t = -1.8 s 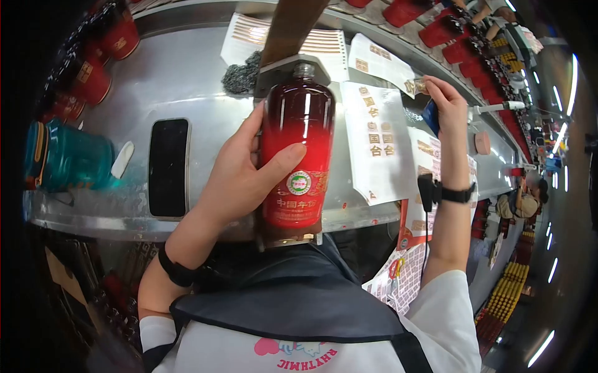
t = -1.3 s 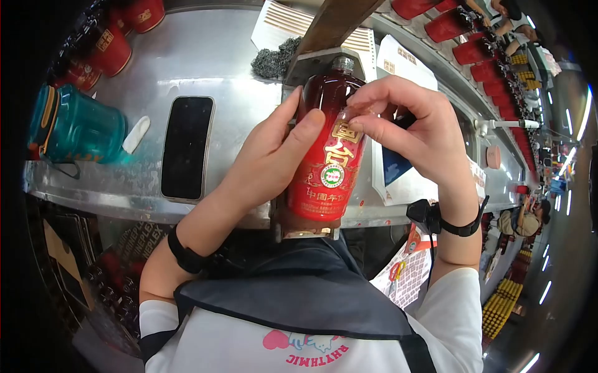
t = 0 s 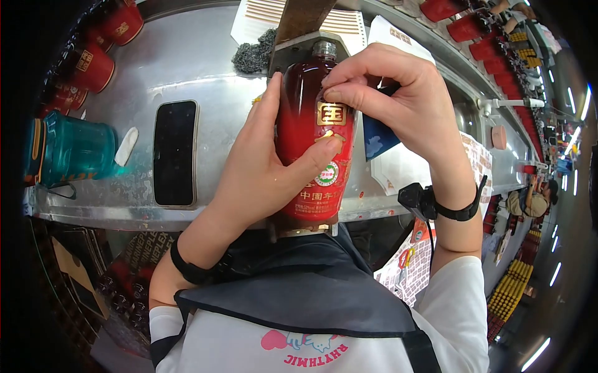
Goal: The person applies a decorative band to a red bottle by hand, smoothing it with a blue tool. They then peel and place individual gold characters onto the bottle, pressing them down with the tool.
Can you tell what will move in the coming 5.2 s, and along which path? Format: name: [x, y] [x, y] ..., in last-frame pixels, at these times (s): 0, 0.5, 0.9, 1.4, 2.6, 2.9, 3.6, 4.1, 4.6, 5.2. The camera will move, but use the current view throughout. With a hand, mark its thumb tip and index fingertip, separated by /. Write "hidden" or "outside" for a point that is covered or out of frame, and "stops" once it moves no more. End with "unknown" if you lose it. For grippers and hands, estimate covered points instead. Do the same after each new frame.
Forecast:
red and black glass bottle: [314, 138] [316, 138] [315, 138] [316, 138] [327, 132] [327, 131] stops
blue plastic squeegee: [380, 131] [384, 133] [385, 133] [390, 129] [376, 148] [375, 148] [394, 111] [386, 69] [374, 60] [384, 89]
left hand: [335, 147]/[283, 80] [337, 146]/[288, 79] [337, 147]/[291, 77] [336, 147]/[286, 78] [329, 73]/[320, 53] [332, 79]/[318, 55] [330, 85]/[315, 55] [334, 95]/[316, 55] stops
right hand: [336, 95]/[336, 85] [338, 93]/[337, 84] [339, 94]/[338, 85] [345, 87]/[349, 48] [344, 95]/[344, 56] [343, 97]/[344, 58] [406, 50]/[367, 52] [391, 58]/[378, 29] [364, 57]/[352, 40] [379, 81]/[377, 62]

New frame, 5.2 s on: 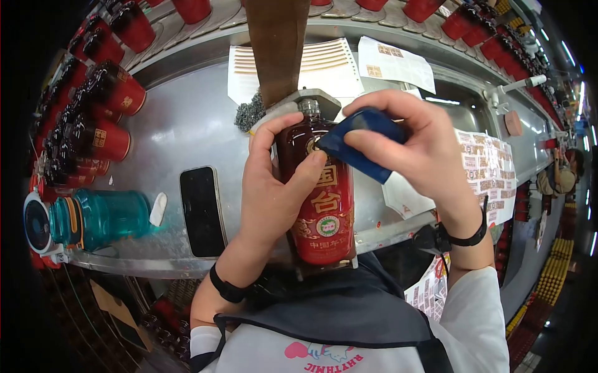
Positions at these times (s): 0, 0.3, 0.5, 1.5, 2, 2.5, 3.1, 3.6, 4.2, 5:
red and black glass bottle: [320, 186] [315, 189] [313, 188] [313, 194] [315, 194] [314, 195] stops
blue plastic squeegee: [363, 143] [330, 178] [327, 250] [377, 173] [365, 224] [363, 223] [368, 230] [381, 212] [369, 214] [362, 219]
left hand: [319, 153]/[298, 118] [270, 167]/[275, 126] [263, 169]/[269, 129] [327, 262]/[279, 171] [318, 197]/[275, 134] [322, 192]/[274, 136] [320, 194]/[274, 136] [281, 204]/[263, 164] [314, 226]/[317, 201] [339, 244]/[337, 202]
right hand: [355, 138]/[352, 115] [355, 196]/[340, 172] [350, 269]/[328, 260] [370, 178]/[370, 142] [339, 188]/[354, 167] [334, 188]/[353, 163] [339, 199]/[352, 167] [379, 202]/[386, 171] [370, 203]/[376, 175] [363, 208]/[369, 178]

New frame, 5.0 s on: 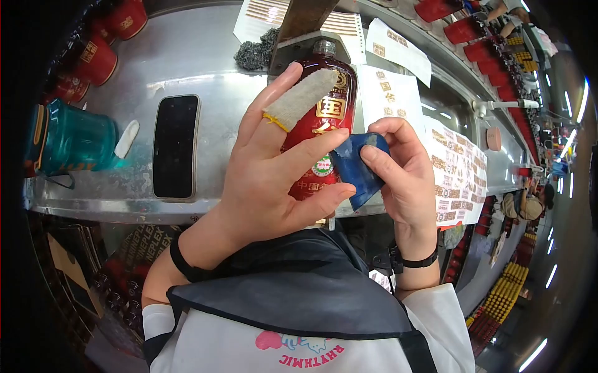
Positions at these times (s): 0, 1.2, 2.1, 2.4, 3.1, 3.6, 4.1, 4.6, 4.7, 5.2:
blue plastic squeegee: [360, 166] [360, 169] [358, 178] [355, 175] [354, 174] [357, 174] [354, 175] [357, 175] [363, 172] [359, 176]
left hand: [336, 184]/[344, 135] [338, 195]/[344, 147] [323, 121]/[284, 70] [320, 119]/[285, 71] [317, 118]/[287, 71] [321, 123]/[287, 71] [315, 118]/[286, 71] [315, 117]/[288, 71] [319, 120]/[287, 71] [321, 125]/[289, 69]
right hand: [363, 152]/[373, 126] [365, 155]/[375, 132] [335, 138]/[358, 110] [334, 135]/[356, 111] [335, 130]/[357, 109] [336, 130]/[358, 109] [332, 132]/[359, 110] [335, 130]/[357, 109] [343, 122]/[359, 106] [337, 133]/[359, 110]

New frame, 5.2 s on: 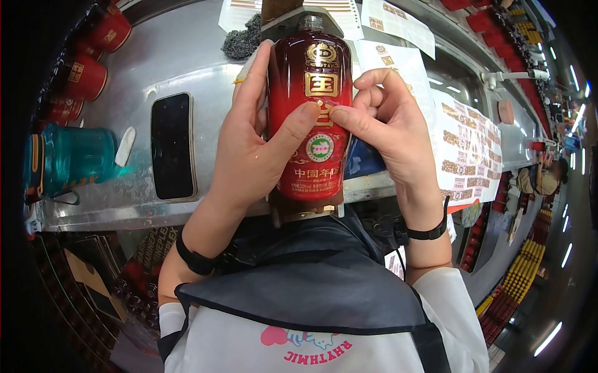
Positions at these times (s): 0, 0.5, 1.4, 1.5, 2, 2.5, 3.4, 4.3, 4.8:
blue plastic squeegee: [363, 159] [362, 151] [393, 95] [395, 101] [335, 155] [326, 138] [325, 104] [316, 108] [325, 113]
left hand: [312, 107]/[273, 52] [312, 98]/[272, 49] [319, 123]/[270, 52] [325, 146]/[265, 55] [318, 206]/[263, 81] [323, 206]/[265, 82] [322, 202]/[274, 83] [320, 207]/[271, 84] [318, 206]/[275, 89]
right hand: [332, 114]/[356, 86] [330, 105]/[355, 83] [381, 96]/[391, 70] [386, 110]/[389, 78] [367, 163]/[331, 137] [353, 161]/[327, 132] [360, 129]/[331, 93] [355, 131]/[323, 92] [356, 134]/[328, 104]

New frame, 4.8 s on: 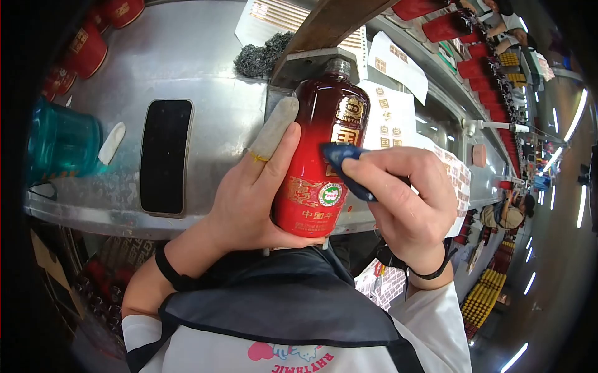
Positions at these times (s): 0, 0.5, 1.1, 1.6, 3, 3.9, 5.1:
blue plastic squeegee: [348, 167] [383, 175] [384, 146] [386, 107] [400, 113] [338, 189] [359, 211]
gold character decal: [346, 135] [345, 137] [344, 138] [343, 138] [341, 138] [344, 135] [326, 138]
left hand: [314, 240]/[296, 127] [316, 236]/[294, 114] [315, 241]/[292, 120] [313, 240]/[299, 128] [310, 237]/[297, 126] [313, 235]/[293, 121] [308, 239]/[321, 149]
right hand: [367, 188]/[357, 163] [378, 183]/[377, 156] [371, 156]/[373, 128] [373, 116]/[375, 95] [392, 122]/[388, 103] [353, 216]/[337, 192] [355, 209]/[372, 188]

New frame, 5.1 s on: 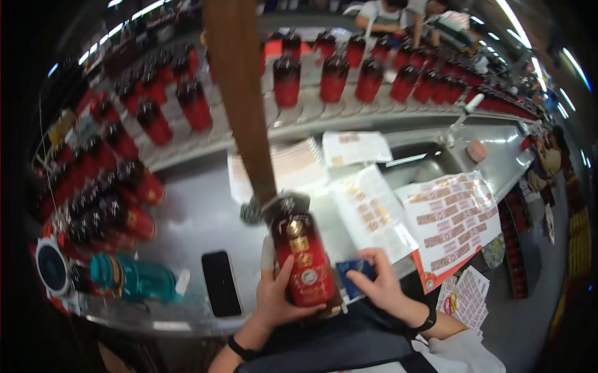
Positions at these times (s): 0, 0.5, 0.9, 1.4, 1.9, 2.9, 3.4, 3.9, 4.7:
blue plastic squeegee: [354, 276] [346, 282] stops
left hand: [321, 307]/[293, 254] [326, 307]/[297, 259] [326, 307]/[297, 261] [326, 307]/[297, 261] [323, 306]/[281, 254] stops
right hand: [349, 277]/[358, 257] [342, 281]/[343, 266] stops

